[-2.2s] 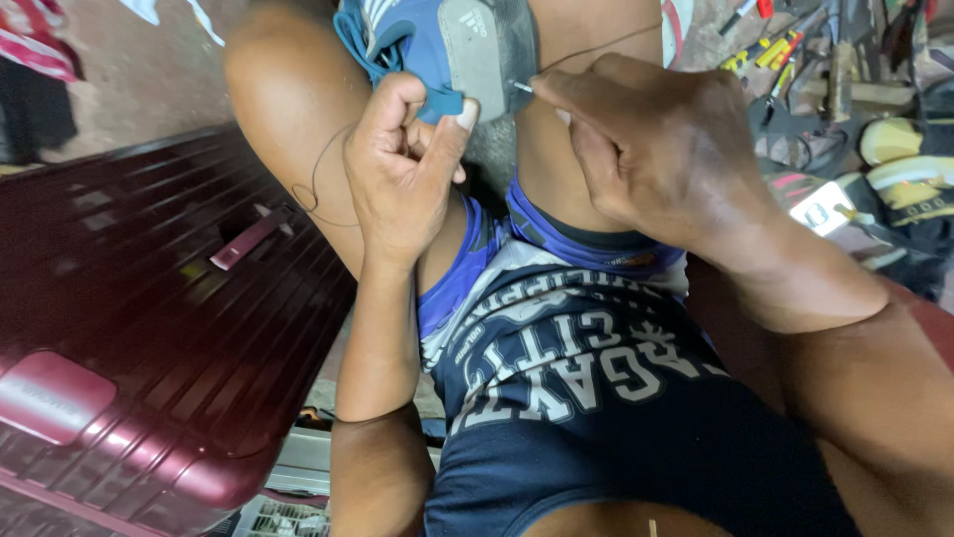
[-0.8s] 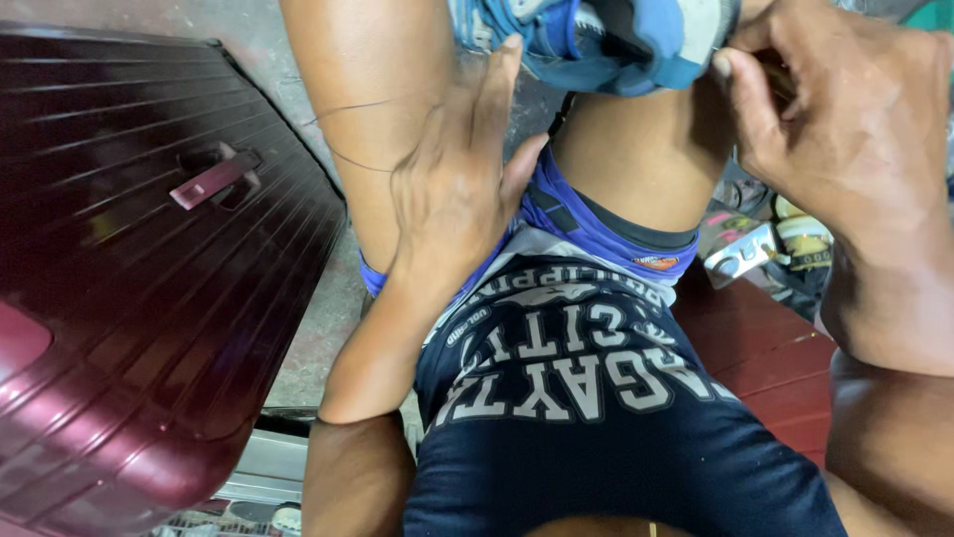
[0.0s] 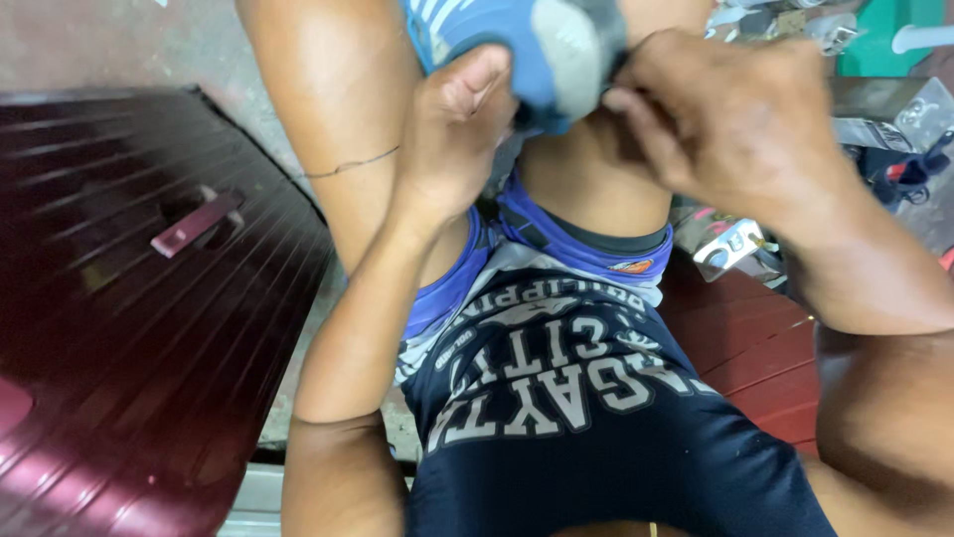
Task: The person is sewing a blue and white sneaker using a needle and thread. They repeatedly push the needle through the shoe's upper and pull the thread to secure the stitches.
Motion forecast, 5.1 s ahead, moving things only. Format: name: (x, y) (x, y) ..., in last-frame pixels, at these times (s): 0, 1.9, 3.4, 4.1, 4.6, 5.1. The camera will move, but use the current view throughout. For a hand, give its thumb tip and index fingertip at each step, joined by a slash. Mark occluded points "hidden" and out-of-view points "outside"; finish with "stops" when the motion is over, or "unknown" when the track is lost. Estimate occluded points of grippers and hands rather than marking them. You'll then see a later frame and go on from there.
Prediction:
blue and white sneaker: (522, 52) (520, 47) (520, 47) (520, 47) (520, 47) (499, 60)
sewing awl needle with handle: hidden hidden (559, 104) (622, 102) (665, 101) (595, 73)
black thread: (355, 164) (599, 48) (400, 128) (573, 125) (570, 82) (391, 123)
left hand: (516, 87)/(531, 82) (439, 96)/(434, 68) (581, 142)/(544, 2) (593, 162)/outside (422, 152)/(400, 87) (266, 141)/(254, 193)
right hand: (624, 93)/(646, 94) (685, 80)/(742, 40) (568, 103)/(574, 67) (673, 96)/(667, 59) (608, 167)/(640, 47) (514, 113)/(539, 27)

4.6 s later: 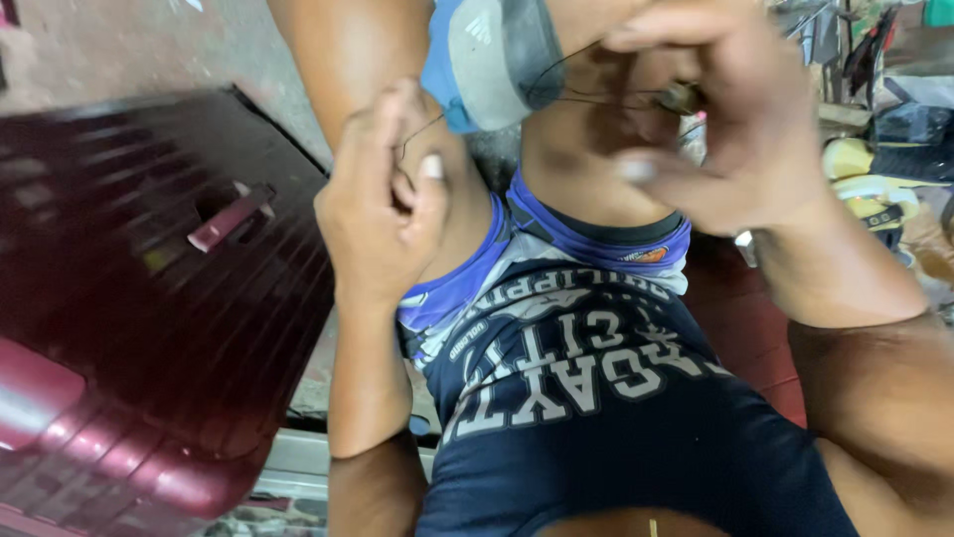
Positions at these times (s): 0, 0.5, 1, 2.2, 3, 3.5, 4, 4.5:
blue and white sneaker: (489, 60) (496, 62) (501, 66) (512, 67) (486, 52) (510, 62) (508, 48) (522, 21)
sewing awl needle with handle: (668, 98) (599, 69) (601, 70) (622, 90) (493, 109) hidden hidden hidden
black thread: (566, 82) (408, 123) (342, 141) (478, 156) (355, 139) (415, 123) (358, 129) (632, 38)
left hand: (423, 155)/(398, 93) (286, 145)/(276, 195) (467, 112)/(441, 150) (444, 106)/(421, 152) (461, 138)/(433, 170) (290, 158)/(271, 136) (514, 66)/(459, 4) (527, 44)/outside
right hand: (610, 168)/(638, 43) (519, 113)/(539, 26) (531, 105)/(552, 28) (592, 136)/(599, 45) (486, 93)/(518, 107) (572, 24)/(567, 57) outside/(627, 29) (739, 56)/(718, 38)

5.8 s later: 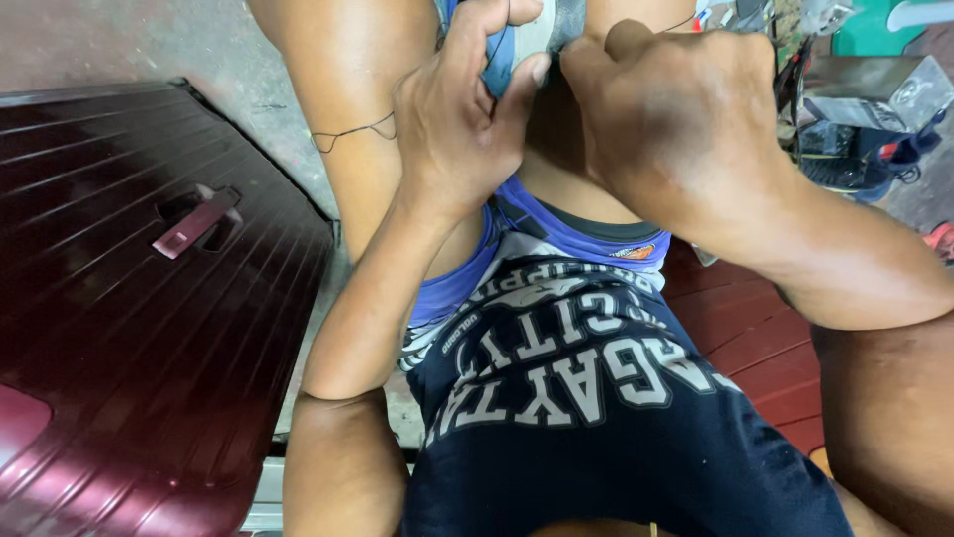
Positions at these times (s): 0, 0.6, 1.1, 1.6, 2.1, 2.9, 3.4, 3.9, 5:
blue and white sneaker: (522, 42) (555, 42) (531, 55) (534, 44) (552, 41) (551, 33) (569, 39) (595, 11) (595, 11)
sewing awl needle with handle: hidden hidden (714, 48) (722, 32) (707, 53) (674, 56) (656, 58) hidden (687, 86)
black thread: (350, 134) (402, 110) (313, 140) (277, 115) (317, 119) (340, 100) (373, 75) (632, 39) (584, 88)
left hand: (539, 56)/(517, 12) (347, 109)/(338, 92) (141, 164)/(109, 161) (429, 125)/(413, 131) (500, 62)/(520, 63) (522, 104)/(520, 107) (537, 89)/(557, 88) (476, 83)/(481, 43) (496, 76)/outside
right hand: (576, 98)/(593, 77) (673, 61)/(686, 56) (691, 52)/(700, 56) (695, 49)/(716, 60) (692, 59)/(697, 65) (662, 93)/(675, 88) (650, 92)/(686, 65) unknown

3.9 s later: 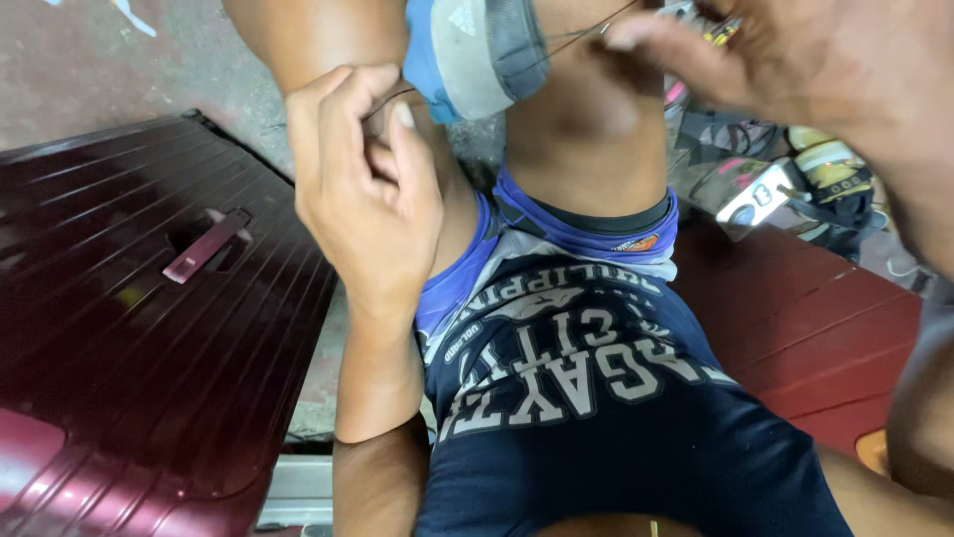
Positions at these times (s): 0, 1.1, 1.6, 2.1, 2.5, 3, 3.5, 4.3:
blue and white sneaker: (474, 54) (474, 54) (474, 54) (474, 54) (474, 54) (469, 72) (540, 34) (587, 17)
sewing awl needle with handle: hidden (630, 81) hidden hidden hidden hidden (736, 13) (755, 35)
black thread: (569, 39) (524, 98) (464, 154) (505, 128) (536, 128) (409, 132) hidden hidden
left hand: (410, 111)/(402, 76) (409, 112)/(381, 41) (532, 146)/(396, 20) (541, 166)/(399, 28) (485, 158)/(390, 37) (427, 152)/(384, 138) (170, 168)/(176, 166) (317, 55)/(299, 48)

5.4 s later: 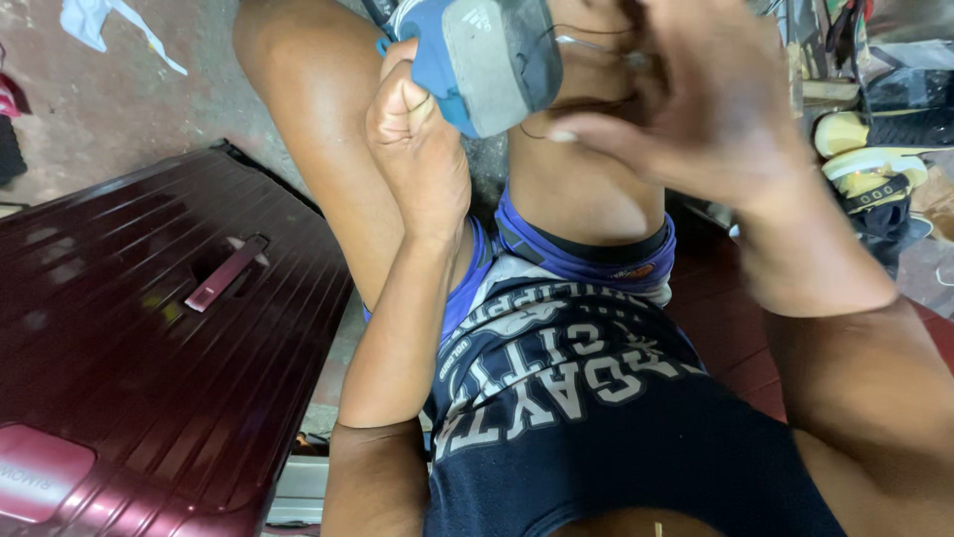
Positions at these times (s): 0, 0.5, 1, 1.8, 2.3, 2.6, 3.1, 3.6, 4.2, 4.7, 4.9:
blue and white sneaker: (477, 60) (455, 72) (386, 55) (429, 77) (406, 69) (424, 69) (439, 65) (438, 58) (426, 76) (457, 108) (466, 105)
sewing awl needle with handle: (638, 60) (661, 40) (432, 11) (524, 61) (540, 81) (548, 93) (561, 110) (521, 90) (557, 92) (587, 93) (589, 90)
black thread: (566, 107) (553, 117) (540, 124) (522, 133) (587, 73) (579, 50) (582, 39) (582, 39) (582, 39) (301, 198) hidden
left hand: (463, 80)/(447, 111) (450, 102)/(449, 88) (438, 103)/(431, 114) (411, 149)/(431, 73) (430, 114)/(429, 88) (450, 113)/(442, 90) (461, 109)/(450, 79) (470, 110)/(456, 78) (481, 114)/(454, 103) (295, 209)/(305, 202) (380, 180)/(378, 145)
right hand: (561, 138)/outside (572, 59)/(594, 91) (397, 17)/(443, 40) outside/(483, 34) outside/(837, 5) (743, 37)/(720, 43) (557, 106)/(533, 89) (556, 109)/(528, 77) (527, 135)/(525, 107) (590, 104)/(601, 102) (595, 101)/(602, 102)

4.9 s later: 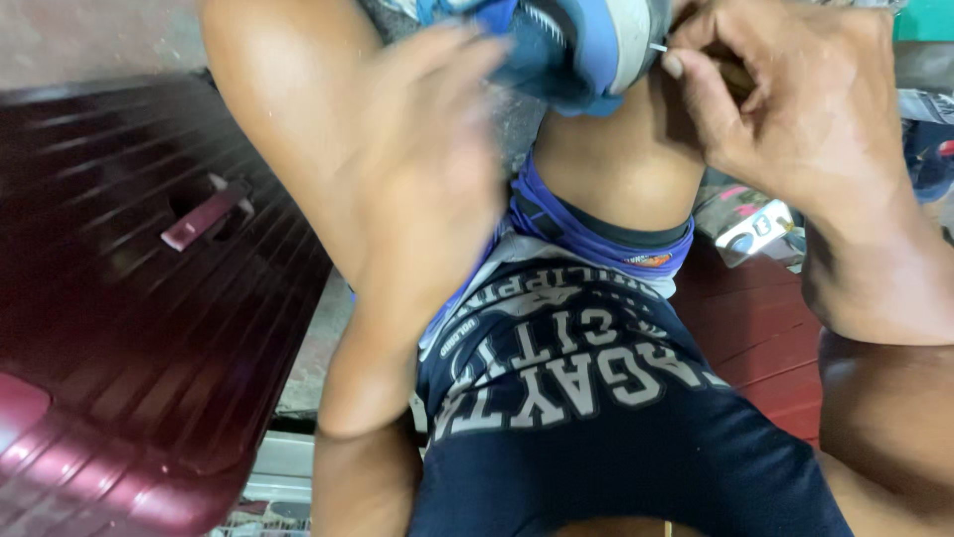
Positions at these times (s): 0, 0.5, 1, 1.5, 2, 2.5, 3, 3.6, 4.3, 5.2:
blue and white sneaker: (559, 45) (557, 36) outside outside (554, 5) (547, 19) outside stops
sewing awl needle with handle: (686, 55) (680, 57) (686, 51) (658, 56) (632, 61) (629, 46) (706, 22) (596, 118) (582, 83) (677, 66)
black thread: hidden hidden hidden (743, 8) (729, 7) (685, 20) (636, 34) (619, 46) (548, 91) (581, 127)
left hand: (458, 110)/(463, 68) (532, 76)/(533, 49) (423, 60)/(444, 61) (535, 68)/(552, 61) (518, 77)/(511, 94) (510, 68)/(519, 75) (461, 71)/(465, 31) (555, 46)/(542, 35) (597, 120)/outside (613, 138)/outside
right hand: (689, 69)/(697, 71) (670, 59)/(681, 65) (667, 60)/(682, 54) (673, 115)/(686, 96) (670, 101)/(683, 82) (642, 68)/(686, 35) (685, 66)/(758, 47) (602, 118)/(639, 50) (590, 96)/(609, 48) (675, 94)/(672, 26)

